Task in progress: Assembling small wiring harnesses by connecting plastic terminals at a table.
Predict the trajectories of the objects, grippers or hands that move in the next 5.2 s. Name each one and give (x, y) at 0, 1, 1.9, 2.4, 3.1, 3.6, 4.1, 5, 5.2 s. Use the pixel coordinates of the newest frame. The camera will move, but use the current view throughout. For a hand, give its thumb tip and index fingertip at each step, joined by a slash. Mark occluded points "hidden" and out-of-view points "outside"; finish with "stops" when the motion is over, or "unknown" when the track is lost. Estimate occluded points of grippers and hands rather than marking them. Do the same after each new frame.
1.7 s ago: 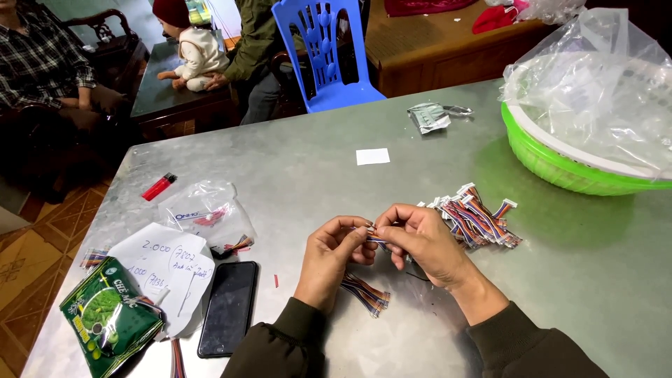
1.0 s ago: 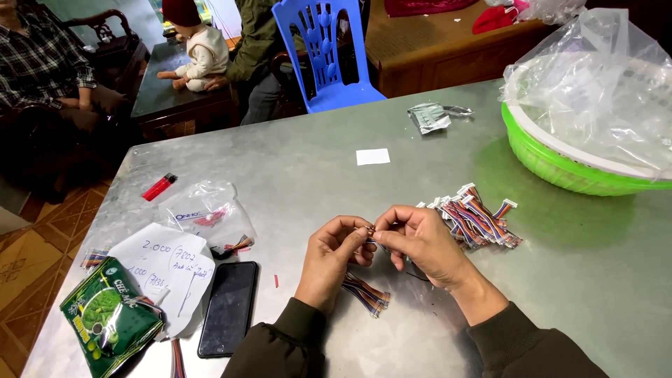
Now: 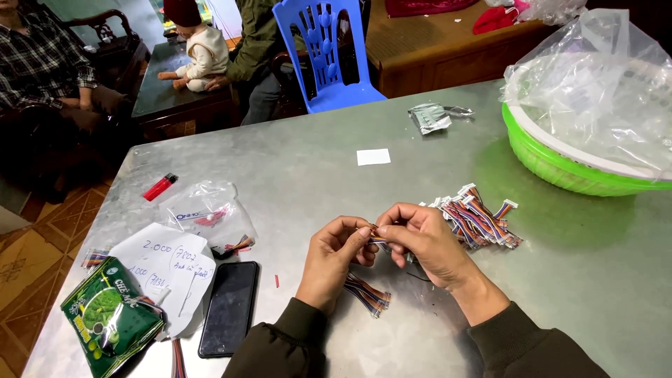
small bunch of multicolored wires: (368, 295) (368, 295) (368, 295) (368, 295) (368, 295) (368, 295) (368, 295) (367, 289) (371, 276)
left hand: (367, 227)/(371, 227) (370, 230)/(373, 227) (367, 234)/(376, 224) (368, 233)/(373, 227) (369, 235)/(374, 226) (370, 235)/(375, 226) (368, 234)/(373, 222) (373, 299)/(339, 207) (378, 284)/(349, 227)
right hand: (376, 232)/(378, 233) (371, 242)/(376, 237) (384, 233)/(389, 236) (378, 235)/(389, 238) (375, 235)/(381, 233) (377, 242)/(388, 240) (373, 241)/(382, 237) (388, 246)/(391, 240) (389, 246)/(390, 245)

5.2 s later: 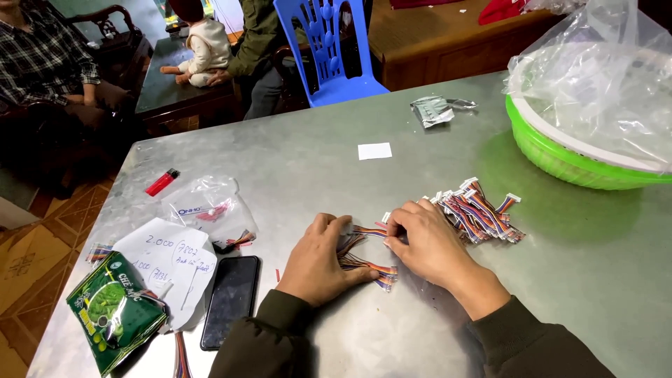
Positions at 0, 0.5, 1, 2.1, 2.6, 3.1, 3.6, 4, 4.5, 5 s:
multicolored wire harness with white plug: (370, 231) (367, 238) (367, 232) (383, 218) (385, 217) (386, 223) (390, 219) (399, 218) (395, 225) (392, 225)
left hand: (379, 279)/(350, 222) (357, 244)/(359, 231) (353, 229)/(355, 230) (375, 233)/(375, 236) (380, 237)/(378, 239) (376, 241)/(376, 247) (374, 231)/(378, 239) (353, 239)/(361, 225) (360, 243)/(357, 239) (361, 230)/(363, 224)
right hand: (390, 241)/(392, 239) (390, 241)/(389, 240) (385, 232)/(382, 234) (373, 226)/(381, 229) (372, 226)/(379, 228) (373, 229)/(376, 228) (388, 207)/(395, 211) (389, 203)/(391, 208) (379, 222)/(383, 220) (382, 227)/(381, 224)

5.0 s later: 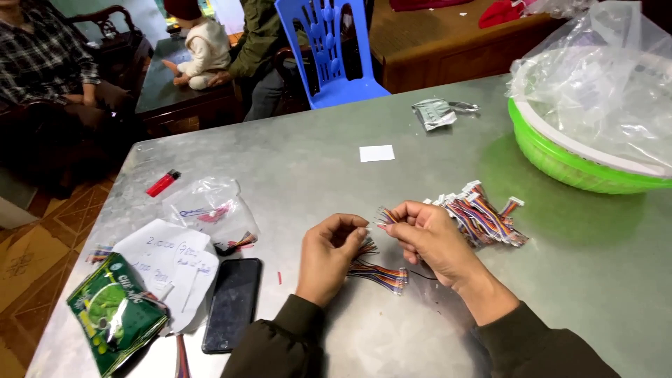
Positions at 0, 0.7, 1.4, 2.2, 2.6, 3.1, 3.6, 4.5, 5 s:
left hand: (365, 233)/(366, 227) (377, 230)/(370, 222) (363, 224)/(370, 211) (367, 229)/(374, 224) (365, 226)/(373, 221) (372, 226)/(376, 225) (375, 229)/(377, 223) stops
right hand: (386, 230)/(384, 227) (381, 233)/(382, 229) (380, 236)/(387, 232) stops

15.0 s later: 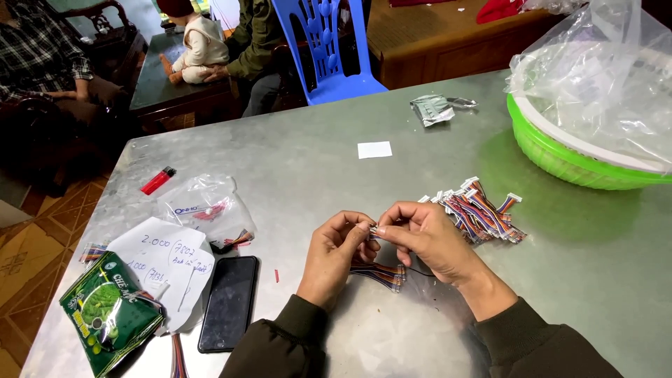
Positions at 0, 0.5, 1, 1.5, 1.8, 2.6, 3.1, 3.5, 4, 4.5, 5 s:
multicolored wire harness with white plug: (379, 232) (379, 232) (381, 230) (380, 231) (380, 231) (380, 231) (417, 204) (418, 219) stops
small bunch of multicolored wires: (378, 272) (378, 272) (378, 272) (378, 272) (378, 272) (378, 272) (378, 272) (378, 272) (377, 270) (368, 271) (362, 266)
small white plastic connector housing: (373, 230) (373, 231) (373, 229) (374, 229) (376, 228) (375, 230) (401, 193) (405, 210) stops
left hand: (367, 223)/(373, 223) (369, 223)/(373, 223) (369, 228)/(376, 219) (370, 227)/(378, 220) (370, 226)/(375, 223) (370, 227)/(379, 219) (283, 199)/(307, 201) (338, 236)/(356, 220) (373, 271)/(372, 221) (366, 272)/(369, 212) (362, 265)/(355, 225)
right hand: (377, 232)/(378, 233) (374, 235)/(379, 231) (379, 234)/(390, 227) (379, 239)/(386, 232) (374, 240)/(383, 233) (377, 236)/(388, 232) (408, 197)/(415, 196) (413, 215)/(416, 212) (383, 260)/(386, 254) (386, 252)/(387, 248) (387, 245)/(388, 249)

